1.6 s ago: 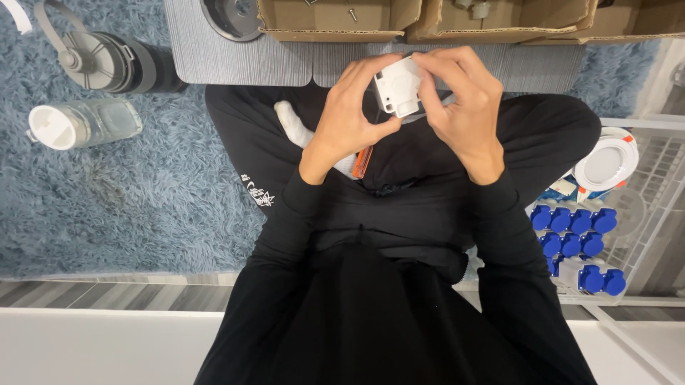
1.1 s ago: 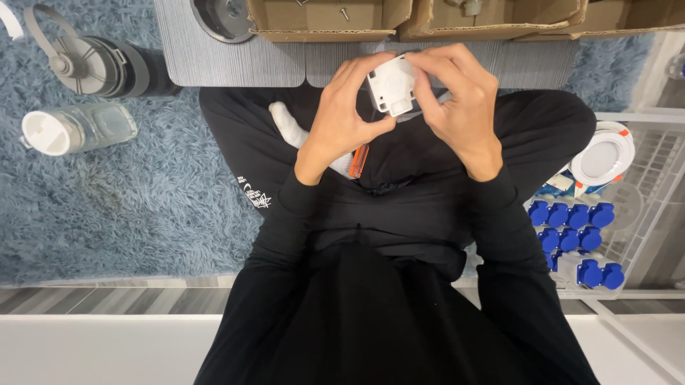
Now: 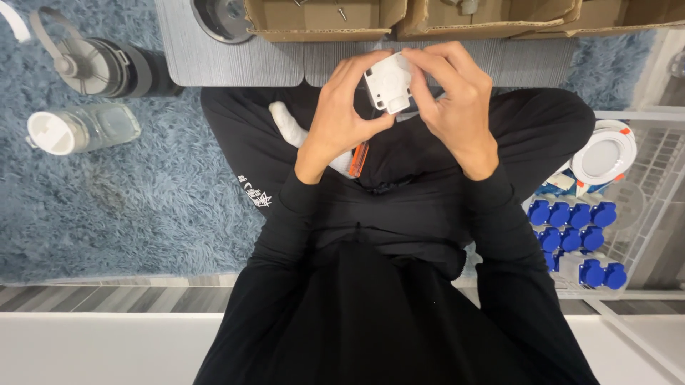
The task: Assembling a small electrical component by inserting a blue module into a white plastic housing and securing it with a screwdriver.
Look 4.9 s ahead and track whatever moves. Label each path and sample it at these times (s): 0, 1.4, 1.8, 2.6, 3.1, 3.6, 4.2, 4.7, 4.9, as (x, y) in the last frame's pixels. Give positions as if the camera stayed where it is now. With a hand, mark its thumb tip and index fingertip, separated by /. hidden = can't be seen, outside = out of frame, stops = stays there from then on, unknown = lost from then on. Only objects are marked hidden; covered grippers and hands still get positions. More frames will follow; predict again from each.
white plastic housing: (390, 83) (397, 103) (422, 106) hidden hidden hidden hidden hidden hidden
white socket with blue cover: (582, 272) (582, 272) (582, 272) (582, 272) (582, 272) (582, 272) (588, 270) (603, 150) (449, 94)
small white paper label: hidden (424, 66) (439, 63) (439, 63) (439, 63) (439, 63) (439, 63) (439, 63) hidden
left hand: (390, 116)/(388, 58) (413, 125)/(398, 66) (423, 135)/(404, 86) (374, 138)/(370, 117) (378, 137)/(377, 121) (398, 156)/(397, 140) (402, 170)/(405, 152) (417, 150)/(425, 130) (410, 124)/(417, 84)
right hand: (413, 70)/(408, 51) (431, 79)/(435, 71) (445, 106)/(446, 59) unknown

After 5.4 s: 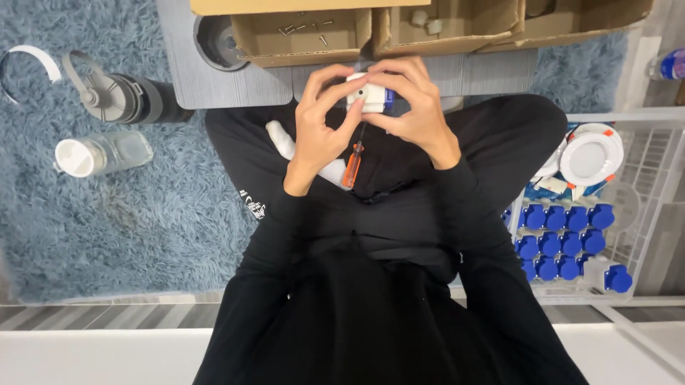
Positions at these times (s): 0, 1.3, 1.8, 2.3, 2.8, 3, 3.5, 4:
small white threaded cap: (361, 93) (359, 81) (359, 79) (362, 77) (359, 80) (342, 81) (342, 91) hidden
left hand: (363, 103)/(366, 80) (369, 86)/(358, 80) (380, 89)/(359, 77) (369, 85)/(364, 76) (367, 90)/(361, 87) (337, 81)/(356, 66) (339, 87)/(353, 75) (343, 90)/(358, 85)
right hand: (362, 114)/(367, 79) (359, 101)/(370, 63) (359, 97)/(371, 64) (360, 98)/(372, 62) (360, 98)/(372, 60) (357, 100)/(370, 61) (360, 102)/(371, 62) (382, 124)/(402, 84)

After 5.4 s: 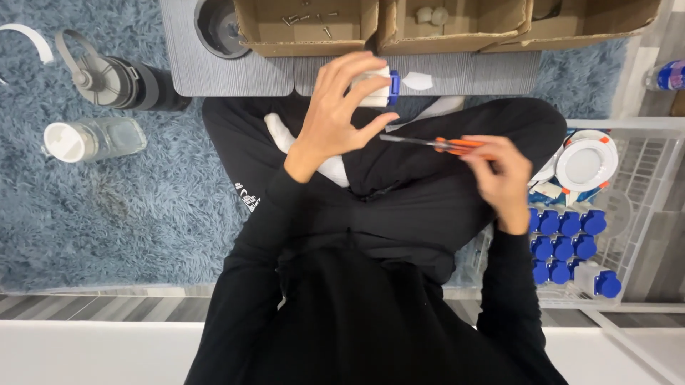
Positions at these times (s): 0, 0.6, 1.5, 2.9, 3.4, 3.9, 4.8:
orange-handled screwdriver: (444, 144) (495, 117) (488, 115) (483, 114) stops
right hand: (468, 156)/(472, 151) (550, 120)/(554, 117) (534, 110)/(531, 110) (509, 127)/(523, 109) (510, 128)/(523, 112) (513, 122)/(523, 111) (519, 106)/(514, 106)

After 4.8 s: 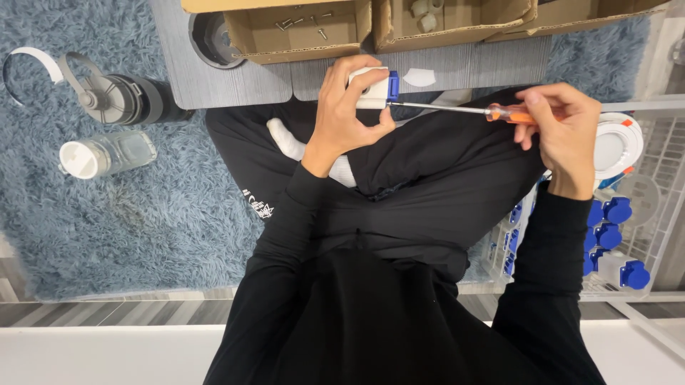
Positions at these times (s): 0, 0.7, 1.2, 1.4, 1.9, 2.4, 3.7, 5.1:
orange-handled screwdriver: (491, 112) (497, 107) (497, 110) (499, 108) (506, 109) (532, 93) (501, 113) (484, 122)
left hand: (387, 108)/(385, 72) (387, 107)/(385, 72) (388, 106)/(385, 71) (390, 105)/(385, 70) (402, 101)/(405, 95) (338, 29)/(340, 8) (379, 108)/(395, 77) (394, 112)/(395, 83)
right hand: (530, 95)/(525, 95) (526, 119)/(544, 102) (527, 114)/(536, 105) (526, 118)/(539, 109) (535, 119)/(545, 113) (565, 114)/(572, 104) (559, 110)/(561, 105) (535, 104)/(512, 113)

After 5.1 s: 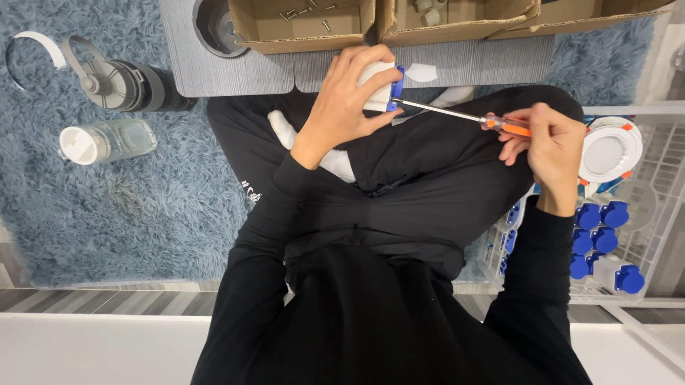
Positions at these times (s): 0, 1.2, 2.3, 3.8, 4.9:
orange-handled screwdriver: (486, 122) (488, 121) (495, 114) (490, 124) (500, 119)
right hand: (537, 106)/(514, 114) (538, 108)/(517, 113) (524, 132)/(537, 109) (529, 121)/(518, 118) (524, 136)/(533, 128)

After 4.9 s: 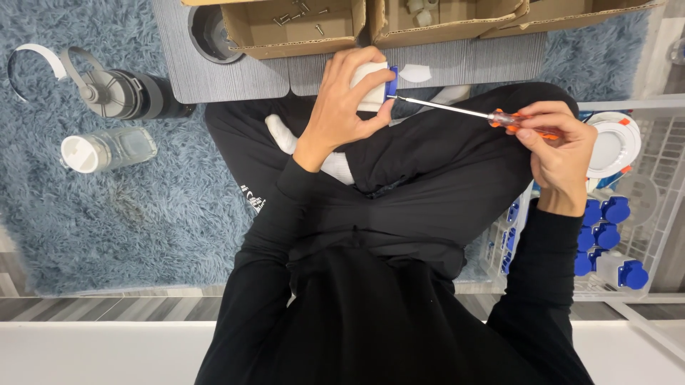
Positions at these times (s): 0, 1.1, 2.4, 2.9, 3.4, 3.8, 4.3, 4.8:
left hand: (390, 103)/(392, 77) (380, 101)/(382, 65) (396, 100)/(388, 90) (394, 103)/(397, 85) stops
right hand: (519, 134)/(528, 126) (524, 133)/(539, 120) (562, 109)/(564, 105) (549, 107)/(539, 115) (519, 129)/(538, 112) (542, 103)/(520, 104) (517, 132)/(539, 109) (526, 115)/(539, 102)

